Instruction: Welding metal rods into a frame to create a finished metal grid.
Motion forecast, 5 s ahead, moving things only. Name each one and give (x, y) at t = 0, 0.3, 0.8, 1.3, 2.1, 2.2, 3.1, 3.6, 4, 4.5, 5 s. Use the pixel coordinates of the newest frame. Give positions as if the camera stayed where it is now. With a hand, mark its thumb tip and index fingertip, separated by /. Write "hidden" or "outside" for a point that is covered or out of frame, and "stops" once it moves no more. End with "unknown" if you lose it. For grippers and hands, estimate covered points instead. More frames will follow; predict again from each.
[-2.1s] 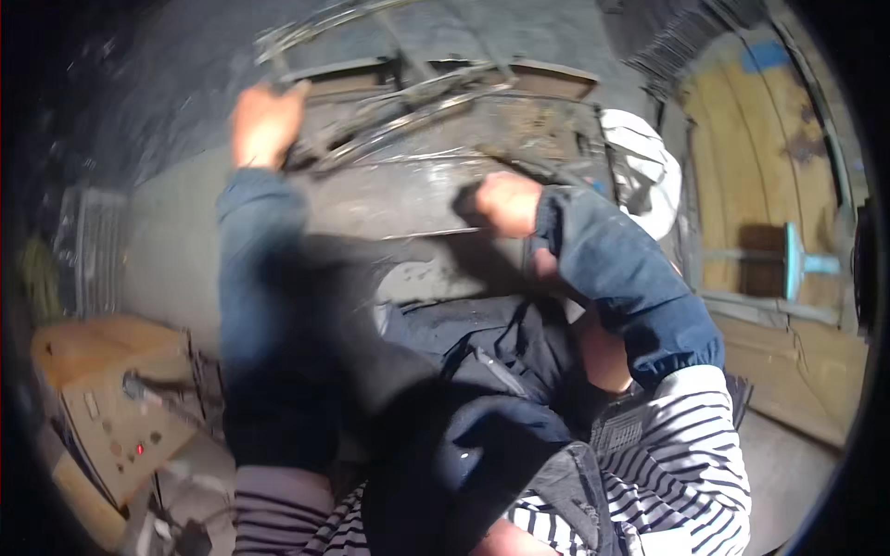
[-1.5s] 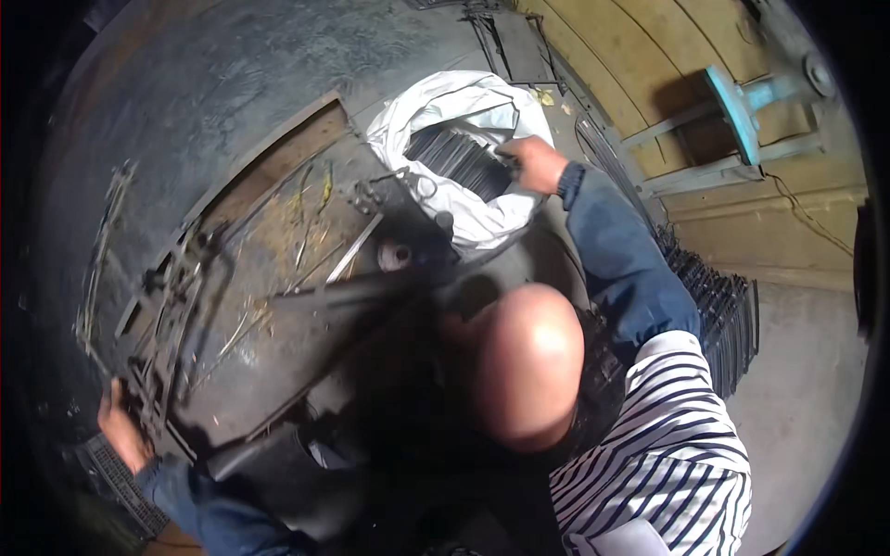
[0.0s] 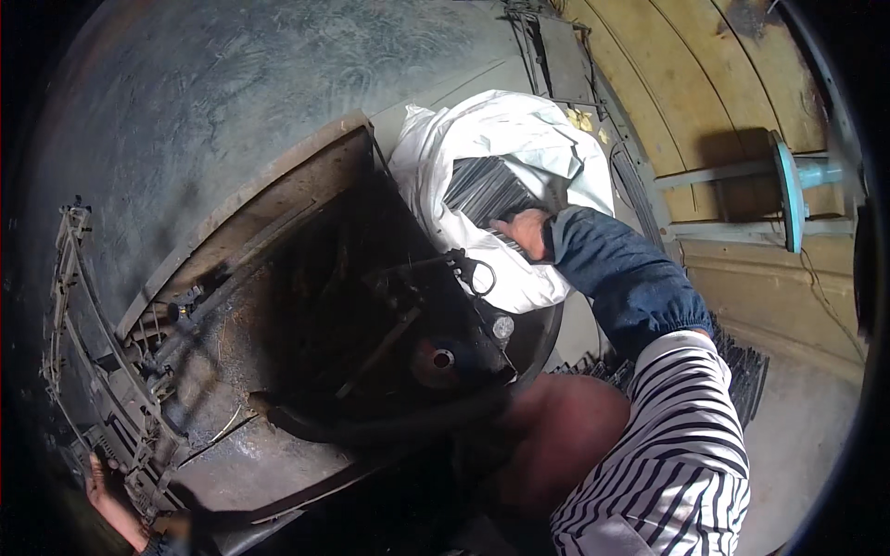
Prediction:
metal welding jig frame: (104, 361) (107, 358) (144, 335) (120, 356) (127, 352) (131, 341) (93, 360) (87, 365) (85, 362) (79, 355) (141, 349)
bundle of metal rods: (509, 232) (494, 219) (569, 200) (257, 477) (252, 467) stops
bundle of metal rods: hidden hidden hidden hidden hidden hidden hidden hidden hidden (487, 210) (551, 195)
left hand: (87, 450)/(102, 458) (87, 448)/(96, 447) (102, 419)/(108, 414) (104, 409)/(108, 405) (98, 426)/(102, 416) (96, 422)/(104, 416) (82, 450)/(79, 437) (79, 454)/(77, 441) (80, 451)/(77, 441) (78, 455)/(74, 445) (95, 431)/(101, 425)
right hand: (531, 246)/(494, 221) (516, 226)/(492, 205) (644, 228)/(622, 182) (335, 458)/(264, 435) (449, 382)/(410, 341) (558, 278)/(552, 246) (531, 263)/(511, 235) (520, 259)/(499, 235) (532, 255)/(505, 225) (512, 215)/(494, 199) (615, 217)/(600, 192)

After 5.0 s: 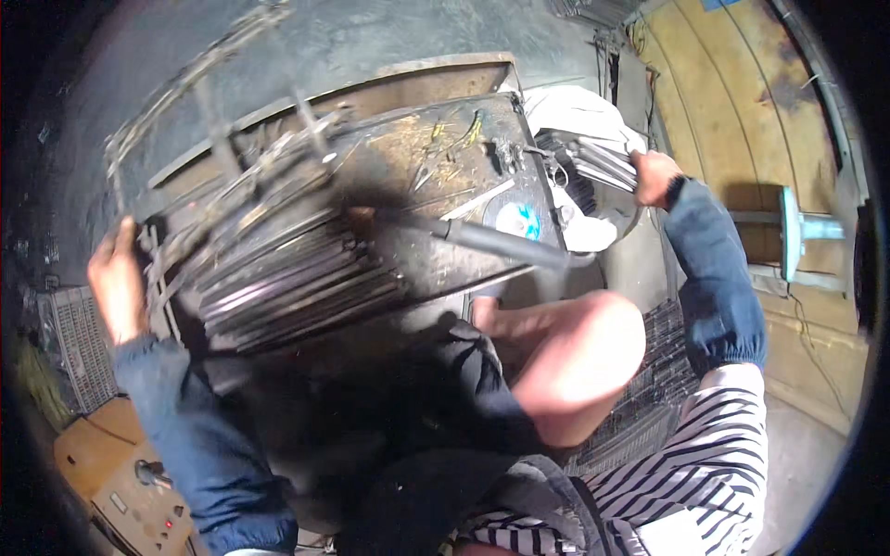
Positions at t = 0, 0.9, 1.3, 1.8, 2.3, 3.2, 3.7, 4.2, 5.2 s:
metal welding jig frame: (222, 160) (205, 149) (222, 131) (220, 148) (115, 197) (96, 213) (94, 214) (109, 202) (107, 196)
bundle of metal rods: (601, 163) (269, 277) (273, 279) stops
left hand: (123, 217)/(128, 223) (147, 201)/(150, 208) (152, 196)/(152, 201) (138, 208)/(139, 204) (77, 271)/(79, 265) (75, 261)/(81, 261) (72, 271)/(74, 270) (73, 263)/(75, 266) (76, 257)/(77, 261)
right hand: (646, 188)/(638, 169) (343, 294)/(279, 231) (306, 312)/(260, 261) (619, 209)/(616, 191) (523, 154)/(513, 133) (484, 119)/(480, 108) (468, 117)/(466, 108) (507, 159)/(506, 149) (545, 178)/(528, 147)

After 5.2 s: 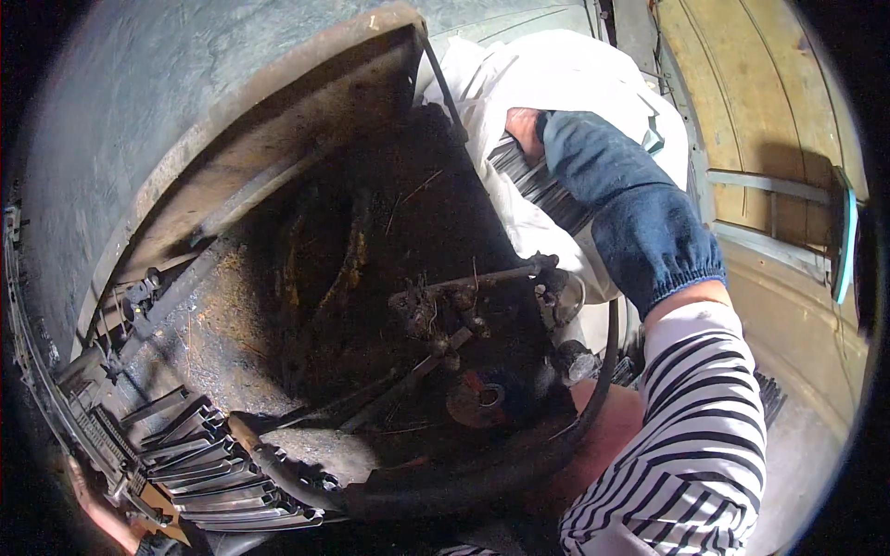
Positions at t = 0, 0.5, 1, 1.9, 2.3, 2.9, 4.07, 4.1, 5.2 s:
metal welding jig frame: (56, 382) (63, 374) (83, 328) (75, 339) (71, 349) (71, 372) (73, 381) (71, 379) (65, 387)
bundle of metal rods: hidden (516, 161) (531, 146) outside (193, 492) (193, 505) (206, 509) stops
left hand: (69, 464)/(70, 450) (73, 465)/(73, 449) (75, 443)/(91, 448) (74, 391)/(86, 376) (79, 405)/(83, 385) (85, 424)/(89, 404) (82, 424)/(88, 408) (81, 423)/(88, 408) (85, 435)/(93, 422)
right hand: (533, 166)/(503, 125) (531, 168)/(528, 152) (549, 182)/(537, 147) outside (246, 447)/(163, 414) (235, 452)/(213, 440) (283, 479)/(259, 465) (280, 480)/(260, 468) (270, 482)/(240, 475)

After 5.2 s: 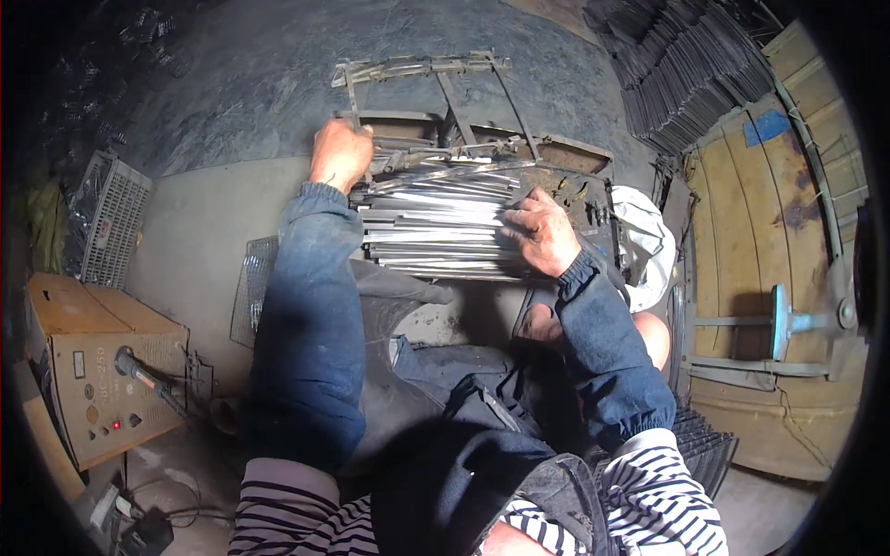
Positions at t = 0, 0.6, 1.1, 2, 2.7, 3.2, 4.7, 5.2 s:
metal welding jig frame: (434, 111) (436, 111) (433, 113) (410, 112) (414, 111) (412, 116) (402, 113) (411, 119)
single metal rod: hidden (523, 88) (527, 108) (499, 99) stops
single metal rod: hidden hidden hidden hidden (475, 106) (414, 119) stops
single metal rod: hidden hidden hidden hidden hidden hidden (439, 103) (425, 116)
right hand: (507, 233)/(505, 216) (538, 116)/(531, 98) (533, 112)/(529, 103) (494, 165)/(489, 133) (479, 102)/(477, 97) (487, 243)/(465, 224) (443, 120)/(440, 102) (483, 237)/(459, 216)

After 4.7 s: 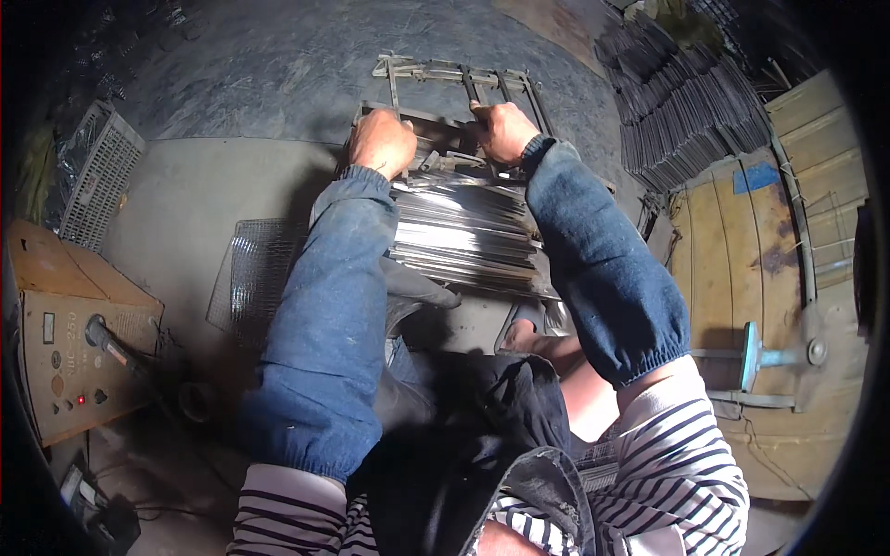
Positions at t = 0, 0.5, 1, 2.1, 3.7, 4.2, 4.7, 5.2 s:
metal welding jig frame: (456, 114) (464, 119) hidden (450, 115) (475, 133) stops
single metal rod: hidden hidden hidden (475, 113) (433, 120) (433, 120) (433, 120) hidden
wire mesh panel: (261, 272) (261, 272) (261, 272) (261, 272) (261, 272) (268, 280) (95, 268) (559, 89)
right hand: (472, 128)/(471, 110) (495, 247)/(475, 223) (500, 255)/(477, 229) (513, 150)/(500, 123) (560, 152)/(558, 119) (546, 235)/(550, 213) (587, 231)/(593, 203) (583, 130)/(590, 107)

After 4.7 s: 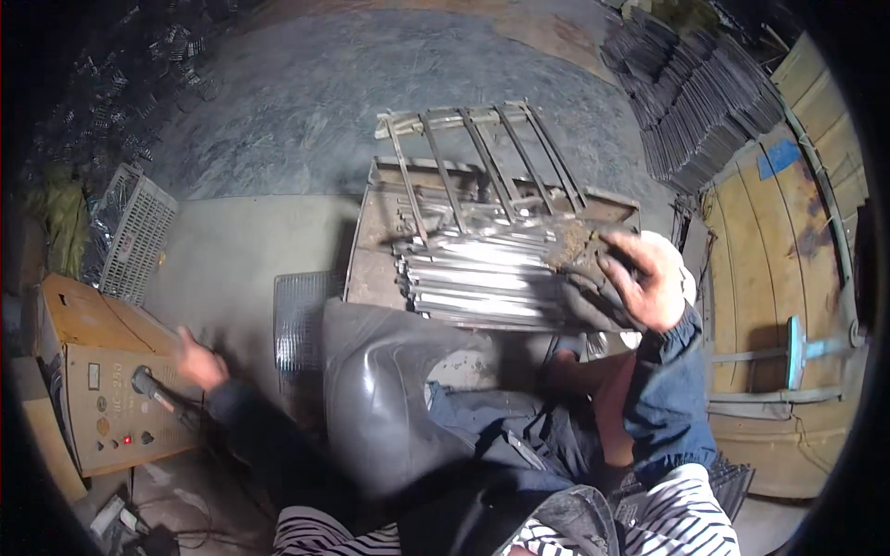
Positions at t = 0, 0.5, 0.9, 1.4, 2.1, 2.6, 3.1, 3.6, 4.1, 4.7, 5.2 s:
wire mesh panel: (139, 320) (552, 141) (538, 168) (581, 183) (586, 203) (586, 204) (587, 205) (589, 209) (579, 208) (593, 212) (589, 212)
welding torch: (591, 299) (591, 299) (591, 299) (591, 299) (619, 283) (612, 269) (614, 271) (590, 277) (587, 280) (619, 266) (610, 257)
left hand: (183, 323)/(190, 333) (400, 146)/(406, 143) (431, 194)/(409, 202) (436, 180)/(407, 148) (509, 216)/(522, 187) unknown
right hand: (606, 266)/(610, 236) (593, 159)/(599, 131) (568, 190)/(577, 167) (612, 224)/(619, 199) (626, 318)/(631, 291) (618, 298)/(622, 277) (619, 296)/(623, 274) (598, 312)/(606, 282) (591, 309)/(598, 279) (620, 296)/(630, 270) (615, 281)/(619, 265)

